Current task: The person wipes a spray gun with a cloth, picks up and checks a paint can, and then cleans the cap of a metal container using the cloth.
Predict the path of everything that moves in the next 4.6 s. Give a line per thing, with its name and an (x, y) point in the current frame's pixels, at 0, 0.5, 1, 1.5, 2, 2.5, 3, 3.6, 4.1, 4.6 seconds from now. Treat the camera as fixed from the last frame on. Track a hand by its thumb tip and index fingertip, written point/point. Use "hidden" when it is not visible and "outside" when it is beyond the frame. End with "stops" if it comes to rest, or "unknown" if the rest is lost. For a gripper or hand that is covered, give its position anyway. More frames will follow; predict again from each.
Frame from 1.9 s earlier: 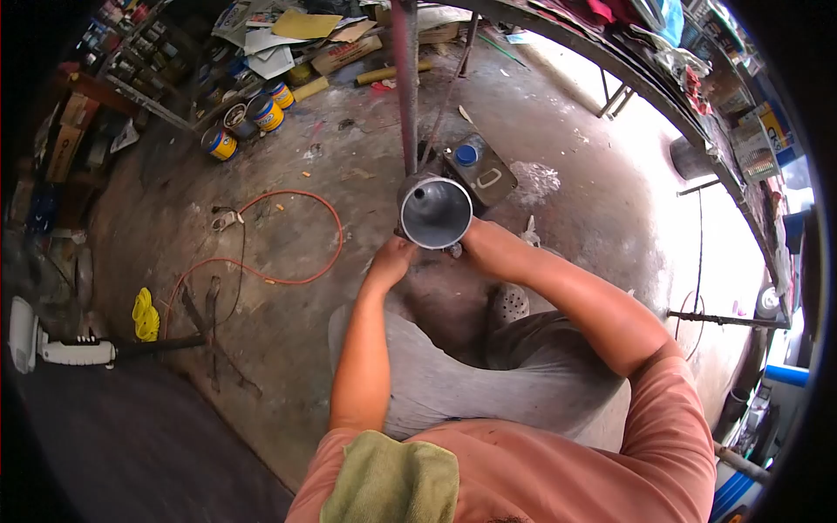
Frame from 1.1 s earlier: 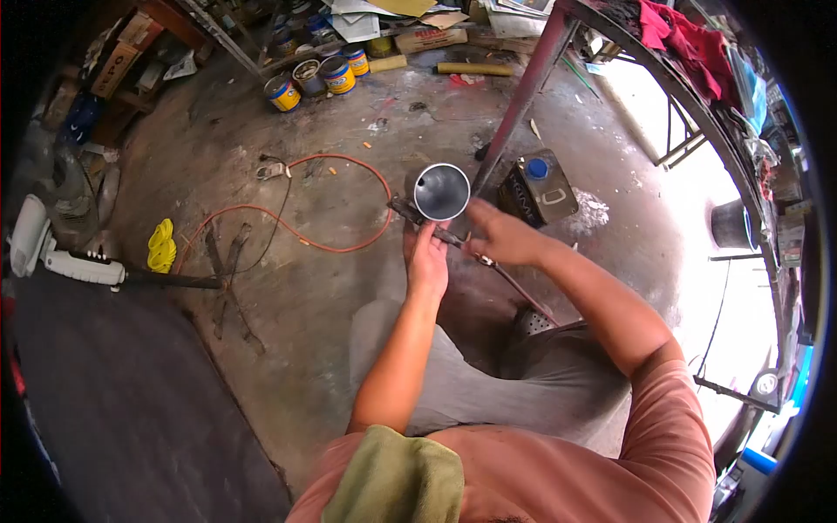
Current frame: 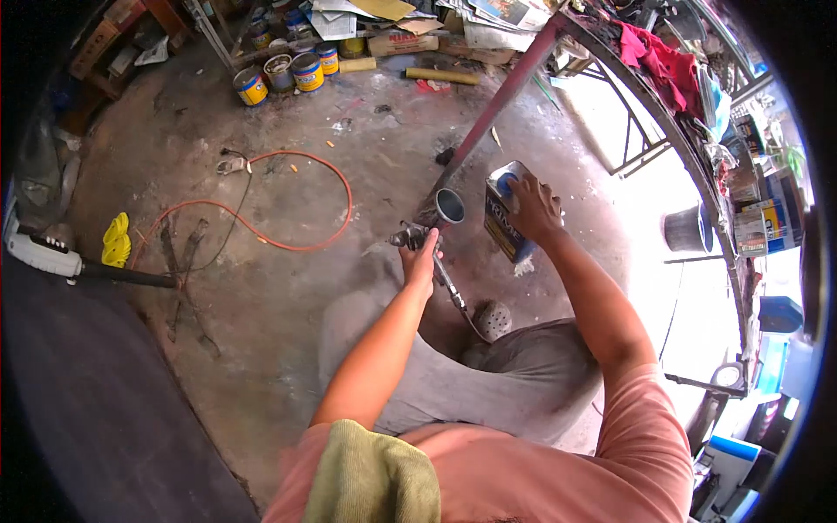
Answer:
metal spray gun with cup and air hose: (432, 220) (453, 228) (463, 231) (468, 230) (436, 227) (518, 246) (770, 355) hidden hidden hidden
rectangular metal can with blue cap: (513, 213) (537, 214) (561, 215) (544, 222) (492, 177) hidden hidden hidden hidden hidden
small paint can with white lid: hidden hidden hidden hidden hidden (699, 99) (699, 99) (699, 99) (696, 105) (729, 136)
left hand: (434, 229)/(423, 236) (462, 239)/(430, 241) (472, 244)/(437, 240) (467, 244)/(456, 248) (441, 233)/(435, 238) (518, 260)/(500, 266) (783, 386)/(751, 369) (740, 76)/(726, 81) (691, 94)/(677, 89) (726, 122)/(719, 119)
right hand: (514, 216)/(512, 181) (533, 237)/(518, 213) (532, 234)/(520, 215) (549, 232)/(542, 196) (490, 191)/(508, 155) (580, 302)/(577, 247) (749, 457)/(755, 389) unknown

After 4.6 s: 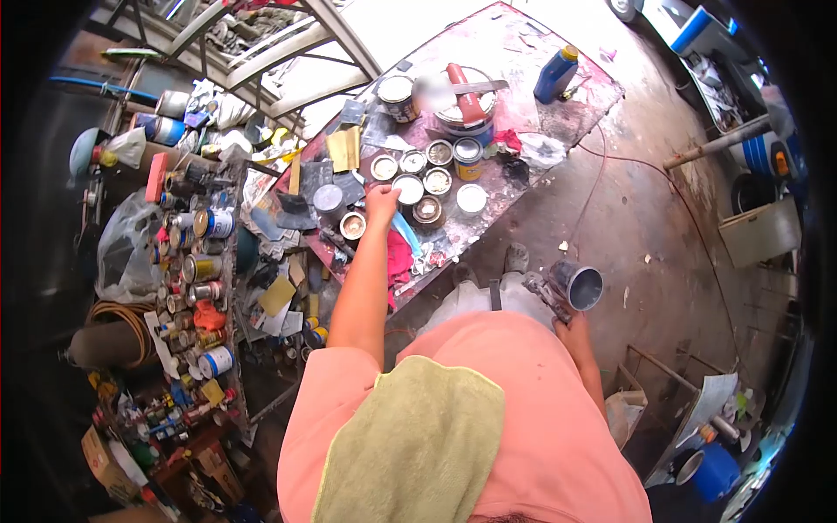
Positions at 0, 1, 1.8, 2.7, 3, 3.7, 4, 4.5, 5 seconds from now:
metal spray gun with cup and air hose: (569, 289) (586, 303) (600, 287) (672, 267) (680, 245) (699, 241) (709, 240) (679, 226) (684, 211)
small paint can with white lid: (408, 190) (428, 185) stops
red cloth rag: (398, 256) (378, 259) (508, 255) (607, 294) (644, 295) (678, 294) (668, 277) (648, 303) (715, 306)
left hand: (399, 188)/(396, 188) (361, 254)/(362, 250) (500, 233)/(514, 234) (631, 281)/(629, 278) (675, 258)/(671, 279) (696, 250)/(695, 269) (703, 250)/(705, 274) (674, 238)/(674, 252) (679, 212)/(677, 219)
right hand: (557, 319)/(557, 300) (569, 332)/(571, 314) (583, 321)/(589, 302) (657, 298)/(663, 281) (668, 282)/(669, 265) (700, 296)/(696, 290) (689, 279)/(677, 278) (661, 315)/(658, 304) (730, 327)/(733, 302)

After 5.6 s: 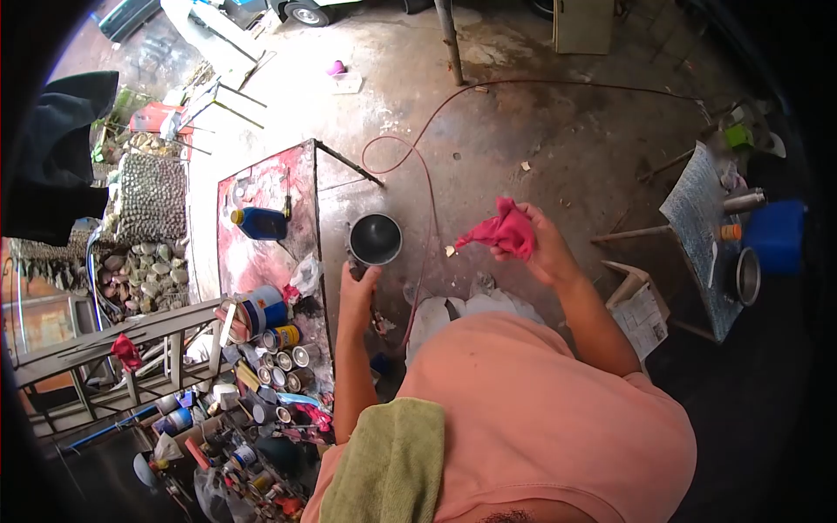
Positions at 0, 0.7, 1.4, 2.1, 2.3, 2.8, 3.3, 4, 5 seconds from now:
metal spray gun with cup and air hose: (371, 247) (388, 270) (362, 304) (381, 313) (380, 311) (365, 294) (356, 286) (332, 261) (340, 278)
red cloth rag: (505, 231) (490, 252) (473, 280) (468, 298) (465, 321) (391, 346) (381, 349) (430, 269) (380, 371)
left hand: (372, 261)/(368, 264) (385, 283)/(388, 289) (356, 316)/(358, 323) (373, 325)/(371, 327) (370, 328)/(365, 330) (371, 315)/(351, 312) (367, 308)/(342, 305) (335, 283)/(323, 286) (348, 300)/(326, 300)
right hand: (518, 220)/(505, 212) (502, 243)/(497, 241) (492, 270)/(493, 253) (500, 306)/(497, 287) (506, 316)/(508, 299) (395, 342)/(385, 334) (385, 337)/(374, 318) (366, 322)/(352, 308) (385, 325)/(365, 311)

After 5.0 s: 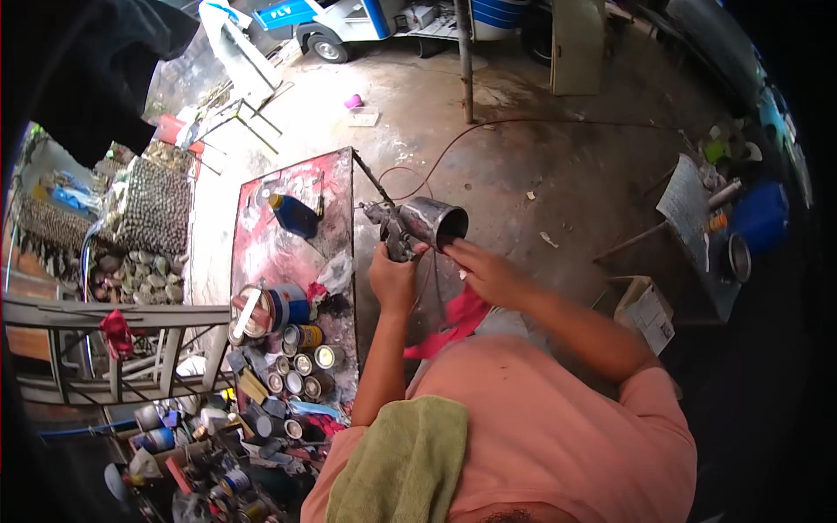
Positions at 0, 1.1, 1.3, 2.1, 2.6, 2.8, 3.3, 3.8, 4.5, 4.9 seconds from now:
metal spray gun with cup and air hose: (418, 225) (434, 233) (443, 242) (475, 306) (468, 271) (455, 262) (424, 253) (409, 255) (440, 260) (445, 253)
red cloth rag: (458, 318) (470, 242) (473, 229) (460, 295) (483, 258) (488, 273) (528, 247) (534, 277) (536, 253) (495, 247)
left hand: (427, 245)/(398, 251) (445, 250)/(412, 260) (453, 258)/(421, 268) (464, 312)/(446, 318) (460, 281)/(435, 289) (456, 276)/(435, 289) (411, 260)/(418, 282) (399, 262)/(407, 278) (431, 271)/(428, 279) (452, 270)/(430, 281)
right hand: (464, 268)/(449, 249) (474, 260)/(474, 249) (480, 253)/(480, 250) (486, 314)/(481, 313) (480, 257)/(488, 251) (485, 254)/(495, 262) (546, 205)/(527, 221) (540, 271)/(539, 267) (545, 251)/(541, 229) (506, 270)/(492, 257)

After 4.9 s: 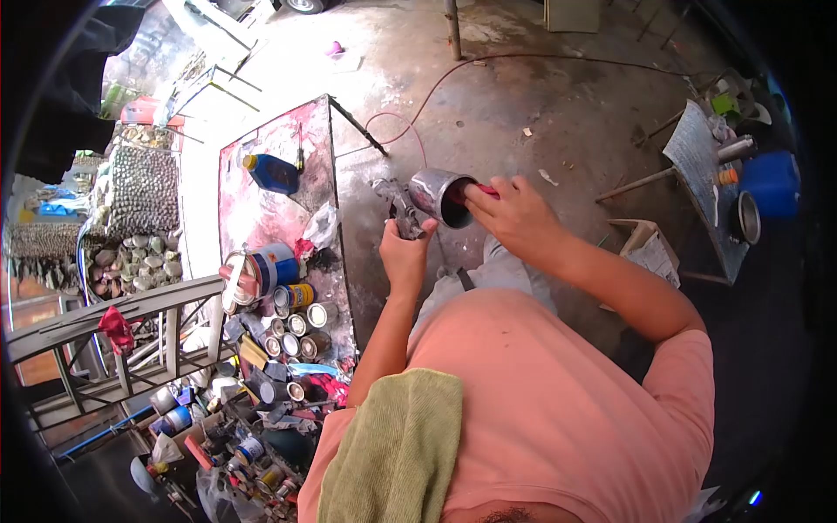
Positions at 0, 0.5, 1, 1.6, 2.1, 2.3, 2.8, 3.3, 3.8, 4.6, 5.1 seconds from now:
metal spray gun with cup and air hose: (426, 200) (421, 194) (429, 210) (457, 236) (520, 285) (527, 309) (529, 302) (532, 304) (505, 245) (512, 239) (494, 236)
red cloth rag: (481, 192) (429, 241) (458, 257) (567, 235) (599, 222) (624, 213) (628, 227) (618, 261) (603, 239) (644, 253) (643, 249)
left hand: (435, 219)/(412, 231) (431, 225)/(407, 226) (439, 228)/(409, 238) (441, 250)/(429, 249) (524, 268)/(525, 256) (537, 277)/(543, 266) (540, 288)/(546, 270) (541, 283)/(545, 297) (528, 262)/(520, 252) (513, 248)/(507, 243) (501, 248)/(502, 255)
right hand: (495, 218)/(478, 203) (448, 243)/(434, 229) (460, 236)/(451, 224) (566, 222)/(561, 207) (600, 229)/(592, 210) (624, 225)/(626, 201) (625, 233)/(634, 219) (615, 256)/(617, 253) (607, 228)/(605, 221) (653, 240)/(651, 233) (649, 239)/(646, 233)

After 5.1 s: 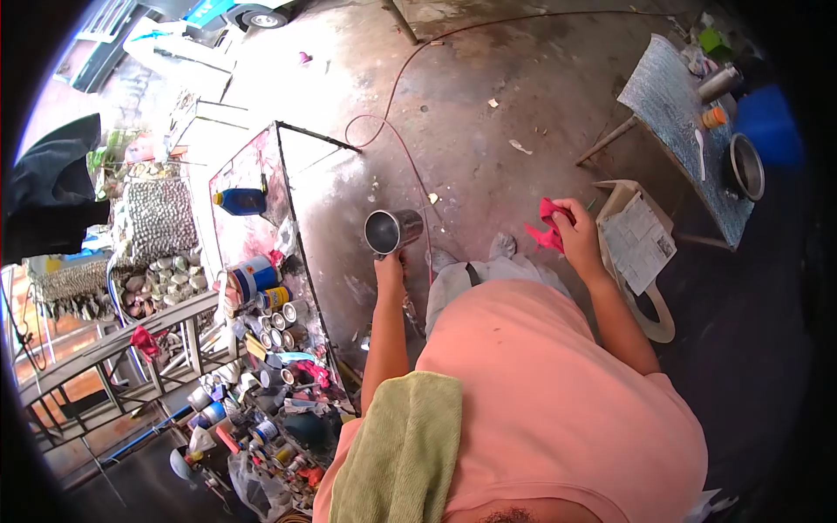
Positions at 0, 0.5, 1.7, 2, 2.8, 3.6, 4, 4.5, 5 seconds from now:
metal spray gun with cup and air hose: (390, 234) (388, 219) (377, 194) (381, 188) (366, 192) (414, 184) (458, 183) (433, 241) (369, 317)
red cloth rag: (551, 226) (556, 225) (552, 216) (553, 216) (551, 217) (553, 219) (558, 221) (524, 216) (409, 215)
left hand: (398, 244)/(402, 250) (392, 226)/(397, 241) (380, 202)/(382, 216) (383, 199)/(387, 210) (368, 203)/(370, 212) (407, 194)/(408, 192) (439, 190)/(433, 173) (420, 256)/(412, 246) (374, 330)/(363, 332)
right hand: (557, 214)/(555, 207) (561, 213)/(559, 206) (557, 205)/(556, 197) (558, 206)/(557, 199) (556, 207)/(555, 200) (558, 207)/(556, 200) (563, 209)/(560, 202) (522, 195)/(517, 185) (396, 198)/(387, 188)

